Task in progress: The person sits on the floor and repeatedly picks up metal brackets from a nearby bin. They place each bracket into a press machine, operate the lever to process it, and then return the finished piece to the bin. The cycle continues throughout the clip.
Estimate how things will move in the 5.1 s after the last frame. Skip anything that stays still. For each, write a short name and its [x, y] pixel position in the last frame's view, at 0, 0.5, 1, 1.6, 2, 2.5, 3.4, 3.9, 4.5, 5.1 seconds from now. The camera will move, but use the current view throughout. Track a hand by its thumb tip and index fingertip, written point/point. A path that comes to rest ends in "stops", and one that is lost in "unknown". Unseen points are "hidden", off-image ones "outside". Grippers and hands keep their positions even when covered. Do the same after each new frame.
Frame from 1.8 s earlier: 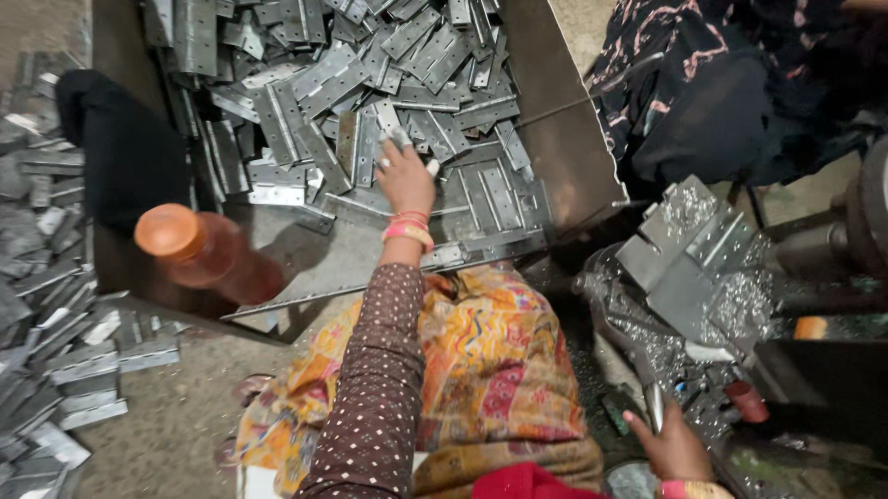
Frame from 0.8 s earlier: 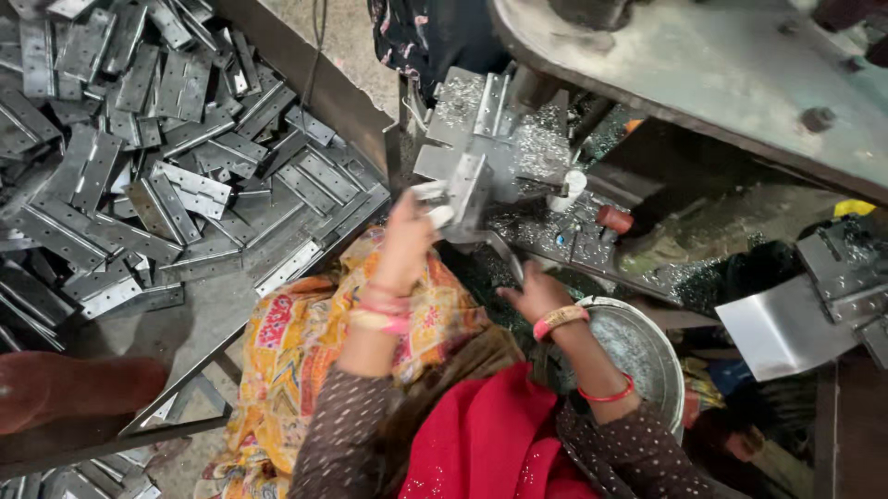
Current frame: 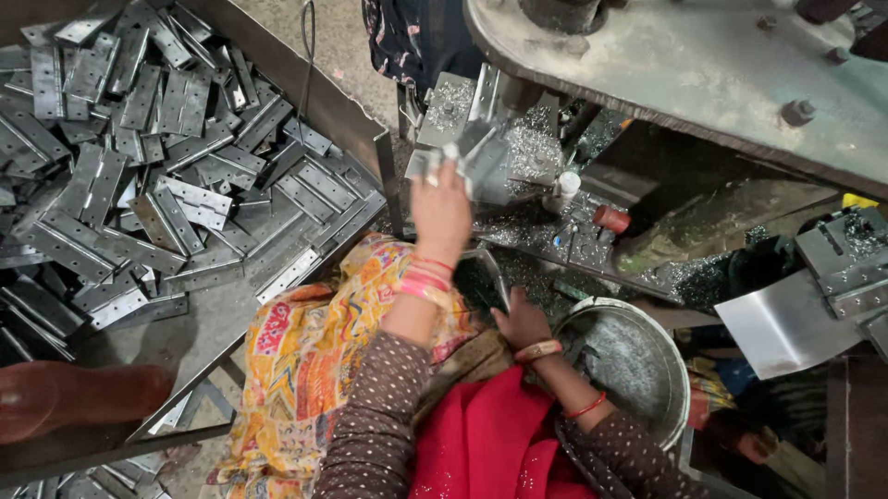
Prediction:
steel hinge bracket: [473, 147] [476, 149] [474, 139] [481, 132] [486, 112] [482, 141] [475, 144] [481, 169] [472, 155] [472, 140]
bent metal press lever: [499, 288] [504, 258] [501, 269] [500, 287] [500, 287] [501, 258] [507, 266] [503, 261] [497, 288] [498, 287]
left hand: [465, 193]/[459, 177] [476, 191]/[471, 176] [472, 192]/[470, 179] [476, 183]/[476, 182] [480, 158]/[476, 161] [479, 191]/[475, 192] [490, 168]/[489, 156] [492, 214]/[465, 211] [471, 210]/[460, 199] [475, 197]/[467, 187]
right hand: [491, 308]/[513, 293] [493, 290]/[523, 272] [492, 300]/[521, 278] [491, 307]/[512, 291] [494, 303]/[516, 292] [505, 265]/[534, 242] [517, 260]/[552, 237] [511, 264]/[541, 241] [487, 309]/[508, 289] [487, 305]/[507, 291]

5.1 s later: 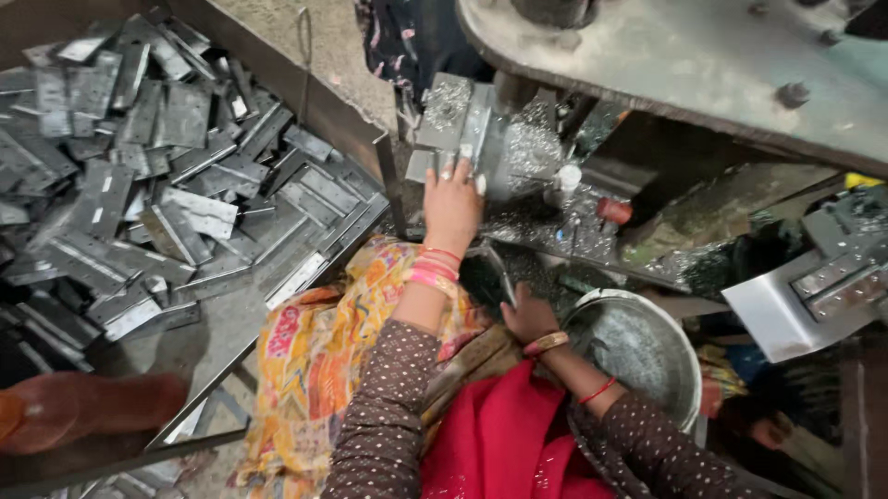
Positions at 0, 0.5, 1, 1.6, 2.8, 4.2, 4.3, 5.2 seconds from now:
steel hinge bracket: [473, 136] [484, 124] [483, 112] [467, 104] [467, 104] hidden hidden hidden
rust-stained steel hinge bracket: [175, 233] [175, 233] [175, 233] [175, 233] [328, 176] [459, 131] [459, 128] [481, 156]
bent metal press lever: [505, 283] [507, 280] [508, 259] [534, 262] [526, 265] [504, 283] [504, 278] [507, 256]
left hand: [478, 193]/[470, 183] [485, 172]/[482, 169] [479, 161]/[477, 165] [404, 186]/[397, 171] [318, 178]/[297, 162] [457, 184]/[453, 176] [456, 163]/[453, 159] [493, 196]/[482, 192]
right hand: [494, 301]/[514, 286] [498, 294]/[519, 274] [500, 290]/[527, 272] [515, 280]/[536, 269] [512, 284]/[535, 258] [499, 307]/[519, 294] [500, 304]/[521, 290] [499, 288]/[530, 271]

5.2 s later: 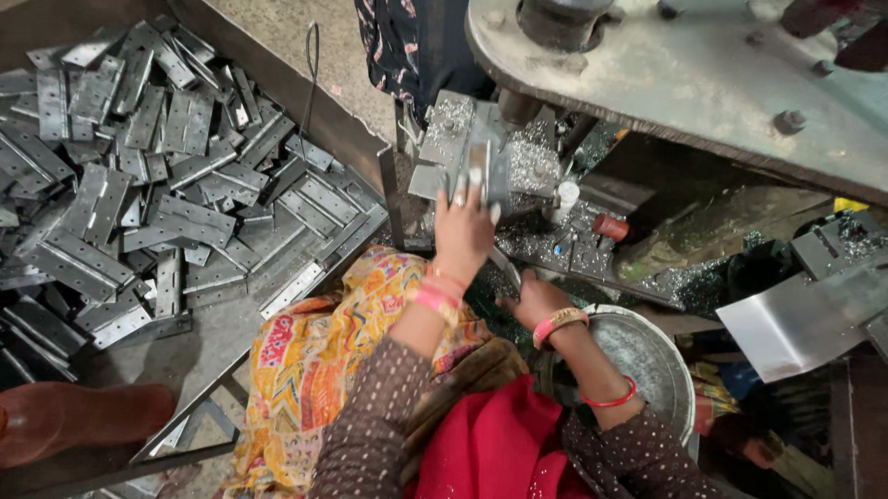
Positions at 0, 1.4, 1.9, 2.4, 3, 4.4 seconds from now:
rust-stained steel hinge bracket: [484, 169] [482, 138] [485, 130] [485, 199] [461, 169] [476, 154]
bent metal press lever: [506, 269] [510, 283] [503, 298] [516, 282] [512, 280] [506, 281]
left hand: [495, 209]/[484, 204] [479, 184]/[478, 186] [482, 164]/[478, 168] [479, 240]/[477, 225] [497, 183]/[495, 174] [476, 199]/[473, 195]
right hand: [499, 301]/[529, 284] [498, 309]/[523, 290] [496, 318]/[517, 304] [521, 272]/[551, 252] [525, 274]/[559, 251] [497, 309]/[522, 287]

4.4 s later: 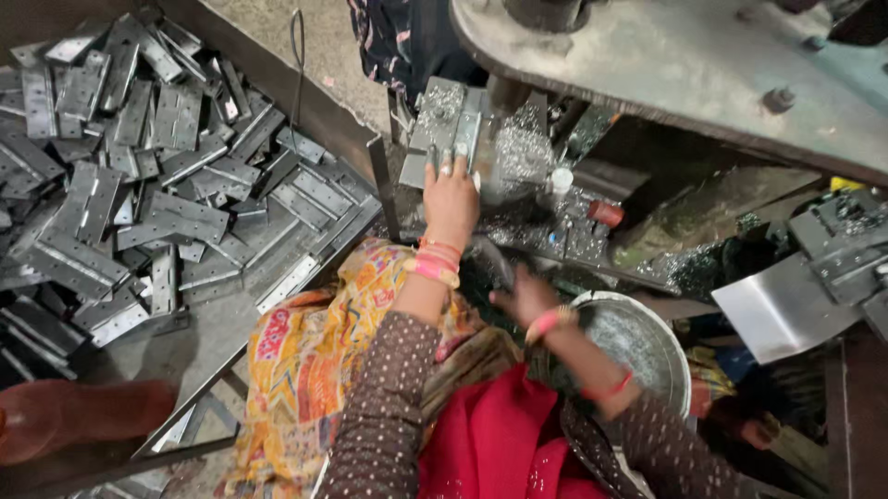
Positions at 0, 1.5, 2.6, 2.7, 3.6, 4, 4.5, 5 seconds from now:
rust-stained steel hinge bracket: [468, 141] [474, 107] stops
steel hinge bracket: [164, 279] [164, 279] [148, 261] [147, 264] [171, 271] [359, 170] [473, 178] [472, 157]
bent metal press lever: [501, 269] [498, 285] [540, 255] [543, 255] [520, 265] [501, 262] [496, 262] [498, 285]
left hand: [468, 187]/[465, 182] [473, 156]/[470, 159] [177, 273]/[165, 264] [176, 278]/[154, 265] [198, 280]/[189, 279] [364, 209]/[363, 203] [471, 215]/[456, 201] [469, 200]/[460, 192]
right hand: [492, 296]/[517, 275] [491, 296]/[512, 288] [524, 273]/[543, 249] [528, 276]/[555, 262] [504, 283]/[521, 257] [494, 290]/[521, 278] [490, 297]/[517, 279] [490, 305]/[509, 292]

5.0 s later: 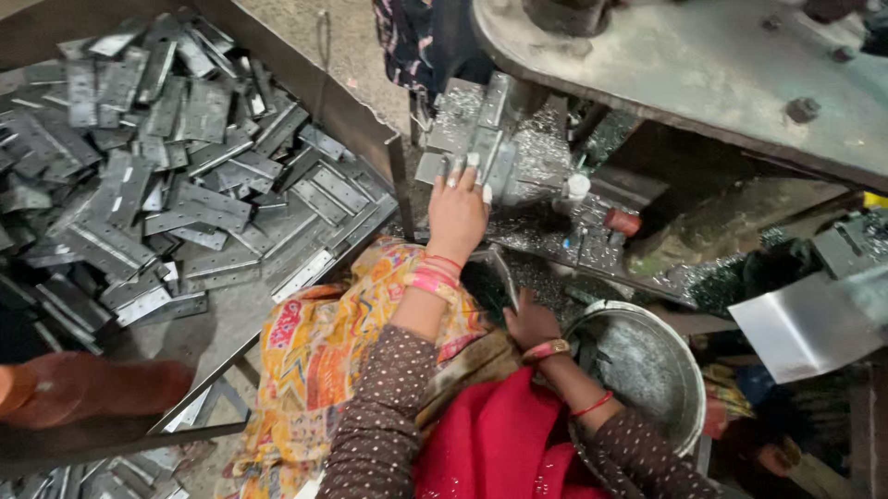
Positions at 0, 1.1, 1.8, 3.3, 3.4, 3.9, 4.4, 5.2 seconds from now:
steel hinge bracket: [488, 157] [494, 134] [496, 111] [475, 163] [474, 168] [490, 164] [488, 150] [487, 142]
bent metal press lever: [509, 287] [514, 277] [512, 291] [523, 270] [522, 270] [518, 265] [509, 287] [509, 289]
left hand: [484, 200]/[475, 192] [496, 172]/[491, 173] [492, 157]/[487, 158] [482, 185]/[471, 176] [484, 200]/[464, 180] [495, 206]/[479, 187] [490, 194]/[478, 179] [485, 197]/[479, 188]
right hand: [501, 307]/[520, 295] [504, 299]/[529, 284] [502, 308]/[524, 293] [540, 252]/[572, 232] [538, 253]/[569, 232] [526, 257]/[544, 243] [498, 305]/[520, 294] [502, 311]/[523, 301]

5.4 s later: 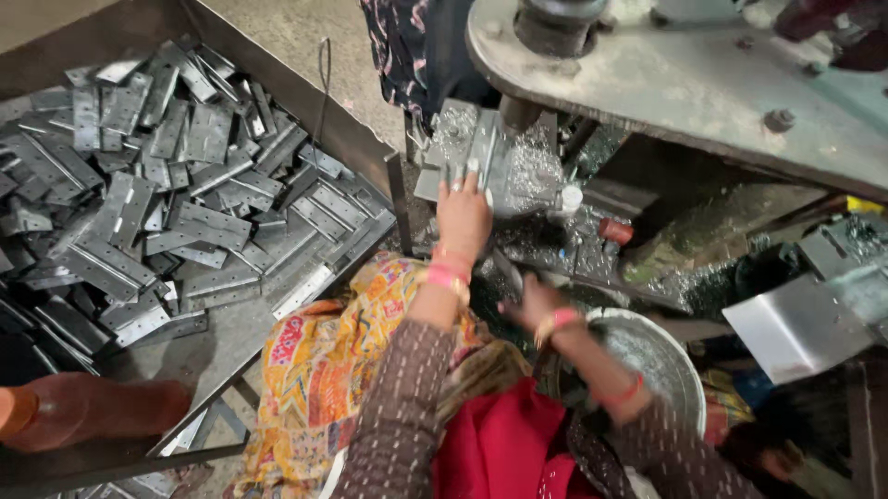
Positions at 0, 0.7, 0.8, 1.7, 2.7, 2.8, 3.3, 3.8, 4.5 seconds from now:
steel hinge bracket: [484, 144] [487, 136] [489, 131] [489, 125] [489, 125] [489, 125] [489, 125] [489, 125] hidden
steel hinge bracket: [211, 226] [211, 226] [211, 226] [202, 212] [404, 155] [448, 176] [485, 186] [482, 170] [481, 155]
bent metal press lever: [511, 276] [513, 275] [513, 285] [548, 270] [517, 281] [514, 278] [510, 272] [507, 299] [509, 298]
left hand: [482, 198]/[480, 195] [484, 186]/[482, 183] [483, 176]/[481, 173] [239, 225]/[208, 226] [402, 190]/[399, 190] [458, 207]/[449, 199] [496, 227]/[483, 221] [482, 217]/[474, 207] [481, 204]/[477, 199]
right hand: [502, 309]/[527, 286] [503, 307]/[532, 291] [502, 311]/[528, 290] [531, 290]/[558, 269] [506, 304]/[535, 291] [503, 306]/[530, 290] [501, 303]/[532, 286] [501, 325]/[522, 307] [500, 321]/[522, 304]

